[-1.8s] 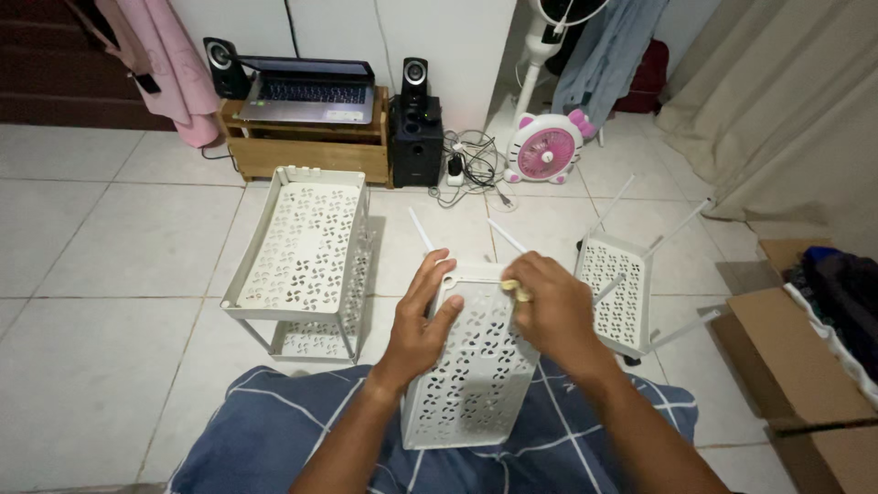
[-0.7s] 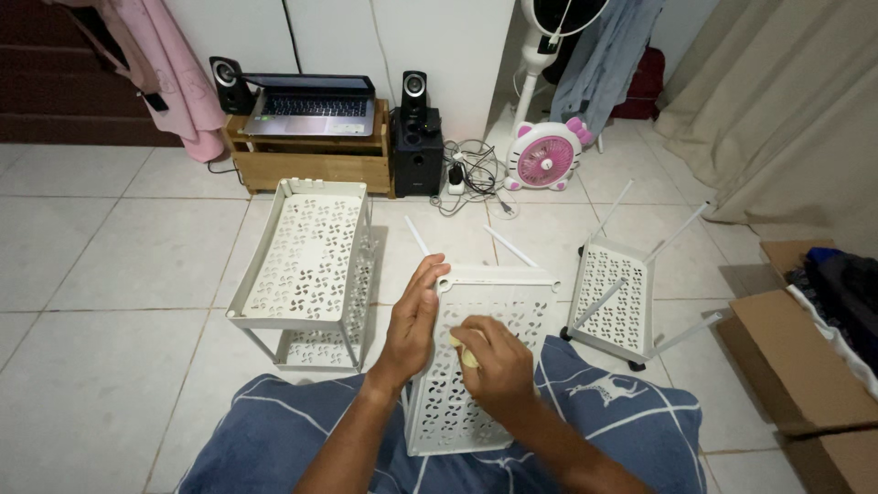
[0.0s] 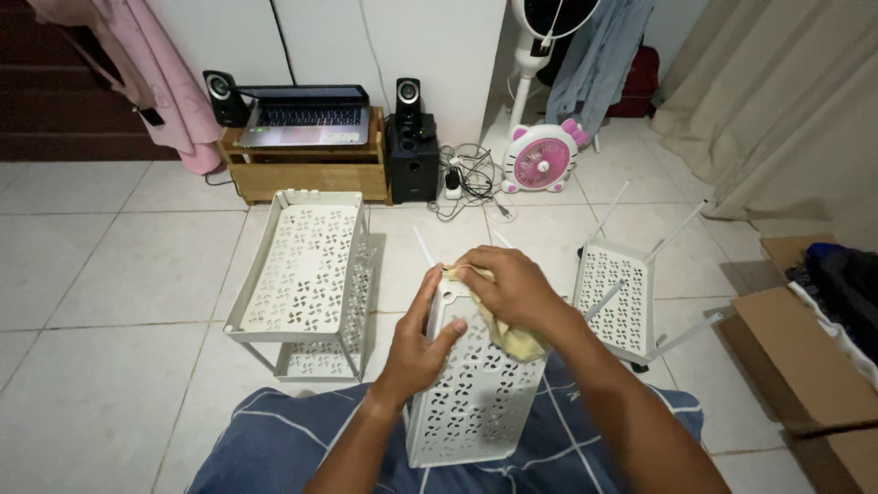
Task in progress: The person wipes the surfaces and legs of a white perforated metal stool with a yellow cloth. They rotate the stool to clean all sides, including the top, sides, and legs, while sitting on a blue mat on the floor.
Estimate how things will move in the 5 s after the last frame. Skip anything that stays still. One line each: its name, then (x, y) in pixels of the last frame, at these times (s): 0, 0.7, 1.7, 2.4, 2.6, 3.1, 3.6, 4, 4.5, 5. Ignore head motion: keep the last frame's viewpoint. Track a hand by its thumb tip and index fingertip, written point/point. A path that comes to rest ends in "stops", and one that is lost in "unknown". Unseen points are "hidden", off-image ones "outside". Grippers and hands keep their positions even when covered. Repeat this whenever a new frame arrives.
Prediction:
yellow cloth: (503, 322) (583, 429) (484, 331) (436, 333) (473, 347) (612, 345) (586, 346) (567, 332) (559, 321) (522, 352)
white perforated stool-like tray with legs: (475, 373) (479, 359) (410, 270) (363, 263) (367, 261) (376, 260) stops
white perforated tray with poles and black wheels: (613, 299) (613, 299) (613, 299) (613, 299) (613, 299) (613, 299) (613, 286) (564, 270) (545, 292) (491, 295)
left hand: (462, 322)/(437, 268) (448, 314)/(425, 270) (391, 317)/(364, 292) (414, 321)/(396, 297) (411, 315)/(397, 294) (431, 317)/(425, 295) (442, 326)/(440, 307) (450, 325)/(450, 307) (496, 343)/(479, 309) (495, 345)/(468, 318)
right hand: (457, 273)/(456, 271) (529, 373)/(530, 371) (449, 277)/(455, 292) (416, 278)/(420, 300) (446, 293)/(449, 310) (612, 293)/(629, 307) (582, 291)/(590, 301) (564, 282)/(562, 286) (573, 272)/(566, 276) (518, 305)/(511, 302)

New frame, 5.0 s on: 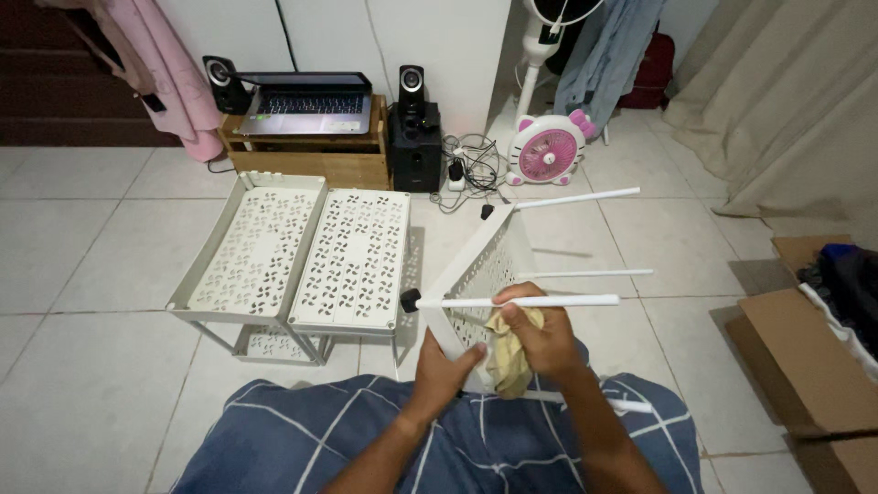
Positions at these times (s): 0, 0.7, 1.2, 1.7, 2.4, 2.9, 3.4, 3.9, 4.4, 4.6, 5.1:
yellow cloth: (508, 354) (539, 419) (682, 445) (683, 456) (601, 349) (442, 306) (474, 298) (576, 295) (476, 312) (461, 319) (458, 342)
white perforated tray with poles and black wheels: (477, 295) (474, 313) (471, 291) (485, 296) (529, 315) (485, 312) (520, 332) (522, 342) (526, 344) (535, 345) (520, 356)
left hand: (482, 345)/(457, 316) (454, 338)/(447, 317) (440, 335)/(428, 306) (438, 355)/(438, 321) (465, 352)/(466, 315) (434, 341)/(433, 314) (438, 359)/(450, 320) (436, 366)/(451, 326) (435, 369)/(448, 327) (438, 356)/(454, 324) (439, 336)/(453, 352)
right hand: (505, 307)/(499, 303) (508, 363)/(514, 364) (643, 373)/(658, 374) (657, 392)/(662, 399) (600, 294)/(622, 286) (436, 345)/(419, 323) (479, 324)/(469, 297) (549, 321)/(562, 289) (455, 356)/(446, 314) (445, 366)/(433, 329) (456, 386)/(438, 355)

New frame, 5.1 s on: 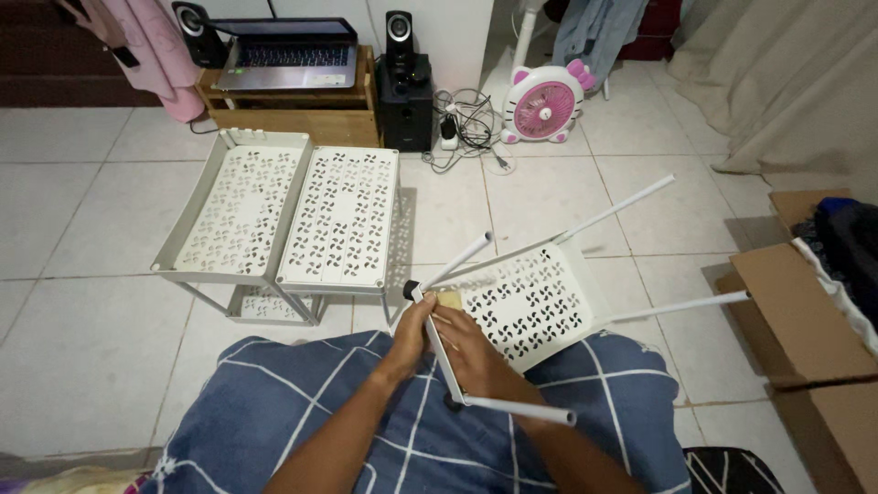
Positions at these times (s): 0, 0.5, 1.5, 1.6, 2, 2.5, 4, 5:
yellow cloth: (447, 301) (439, 320) (521, 271) (473, 292) (541, 262) (576, 327) (446, 340) (481, 362)
white perforated tray with poles and black wheels: (510, 313) (507, 308) (527, 317) (528, 315) (522, 317) (515, 319) (527, 313) (532, 317)
left hand: (428, 296)/(444, 311) (425, 303)/(438, 302) (431, 321)/(447, 304) (434, 319)/(450, 310) (428, 323)/(440, 307) (427, 327)/(429, 311) (430, 302)/(443, 297) (431, 295)/(453, 304)
right hand: (446, 344)/(427, 314) (440, 377)/(421, 339) (518, 301)/(517, 271) (471, 324)/(454, 297) (544, 299)/(538, 266) (579, 283)/(603, 261) (444, 301)/(454, 278) (480, 334)/(470, 310)

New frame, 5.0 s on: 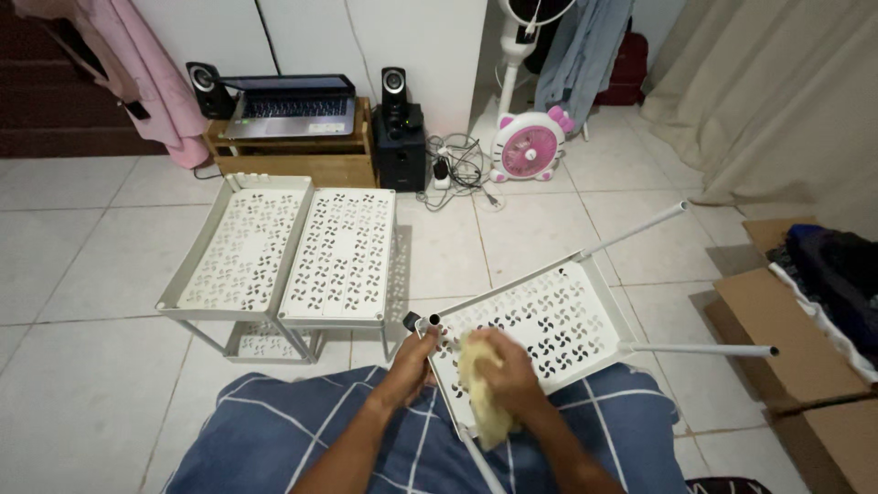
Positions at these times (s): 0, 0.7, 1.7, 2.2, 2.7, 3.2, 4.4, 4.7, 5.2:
yellow cloth: (483, 388) (469, 284) (584, 256) (579, 294) (574, 300) (565, 305) (573, 317) (569, 304) (572, 313)
white perforated tray with poles and black wheels: (530, 343) (526, 339) (512, 339) (510, 341) (507, 342) (502, 346) (507, 352) (503, 346) (496, 349)
left hand: (433, 325)/(453, 334) (455, 346)/(462, 339) (441, 361)/(451, 346) (428, 342)/(411, 337) (416, 328)/(418, 319) (424, 326)/(421, 328) (423, 321)/(420, 318) (422, 318)/(419, 324) (417, 323)/(421, 328)
right hand: (481, 361)/(470, 338) (496, 314)/(470, 292) (579, 282)/(581, 253) (587, 296)/(588, 263) (582, 294)/(583, 264) (570, 299)/(570, 267) (577, 303)/(578, 274) (574, 300)/(574, 266) (571, 341)/(571, 311)

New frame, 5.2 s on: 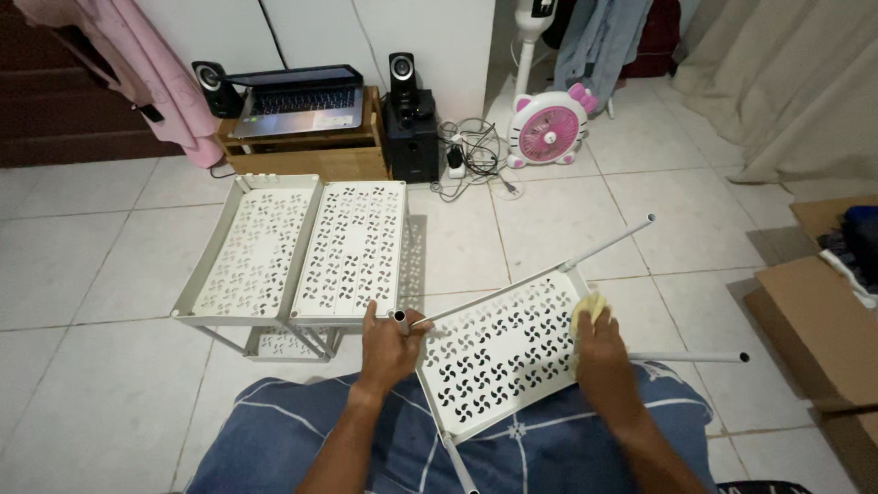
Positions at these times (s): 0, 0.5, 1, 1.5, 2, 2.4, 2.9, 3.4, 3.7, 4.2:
yellow cloth: (589, 310) (499, 386) (521, 259) (433, 349) (430, 361) (471, 364) (550, 294) (537, 266) (528, 274) (485, 331)
white perforated tray with poles and black wheels: (506, 350) (511, 350) (511, 351) (518, 351) (505, 350) (494, 370) (498, 364) (501, 341) (460, 325) (455, 336)
left hand: (424, 324)/(428, 328) (425, 328)/(425, 335) (423, 333)/(428, 334) (422, 339)/(425, 334) (442, 349)/(437, 338) (453, 346)/(447, 328) (444, 324)/(441, 301) (463, 350)/(470, 309) (461, 337)/(427, 281) (468, 335)/(428, 287)
right hand: (588, 340)/(587, 308) (484, 413)/(468, 412) (532, 287)/(531, 259) (431, 351)/(428, 325) (413, 370)/(404, 338) (465, 352)/(468, 347) (613, 243)/(573, 252) (587, 246)/(547, 238) (578, 213)/(527, 217) (477, 300)/(472, 278)

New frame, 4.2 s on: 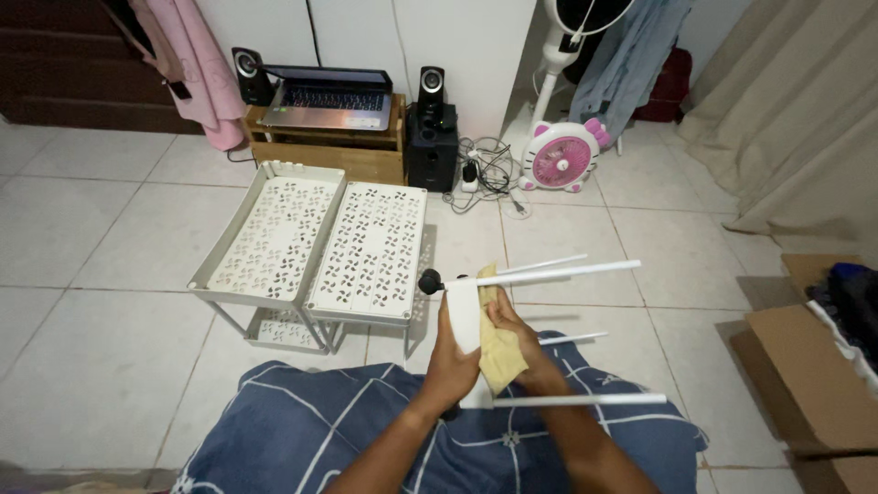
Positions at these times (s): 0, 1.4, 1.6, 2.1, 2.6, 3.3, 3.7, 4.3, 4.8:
yellow cloth: (497, 340) (462, 306) (471, 277) (456, 277) (484, 332) (470, 308) (447, 266) (459, 261) (457, 264)
white perforated tray with poles and black wheels: (473, 340) (459, 326) (465, 306) (465, 303) (467, 304) (469, 328) (465, 324) (470, 321) (475, 320)
left hand: (486, 341)/(452, 290) (483, 324)/(452, 268) (493, 348)/(451, 271) (498, 354)/(465, 297) (504, 369)/(460, 302) (440, 282)/(442, 263) (432, 287)/(418, 262) (452, 307)/(421, 272) (452, 303)/(436, 265)
right hand: (494, 309)/(488, 288) (457, 286)/(450, 273) (466, 262)/(458, 252) (460, 283)/(459, 257) (481, 338)/(485, 330) (464, 293)/(475, 299) (452, 261)/(456, 251) (463, 256)/(465, 248) (460, 259)/(463, 249)

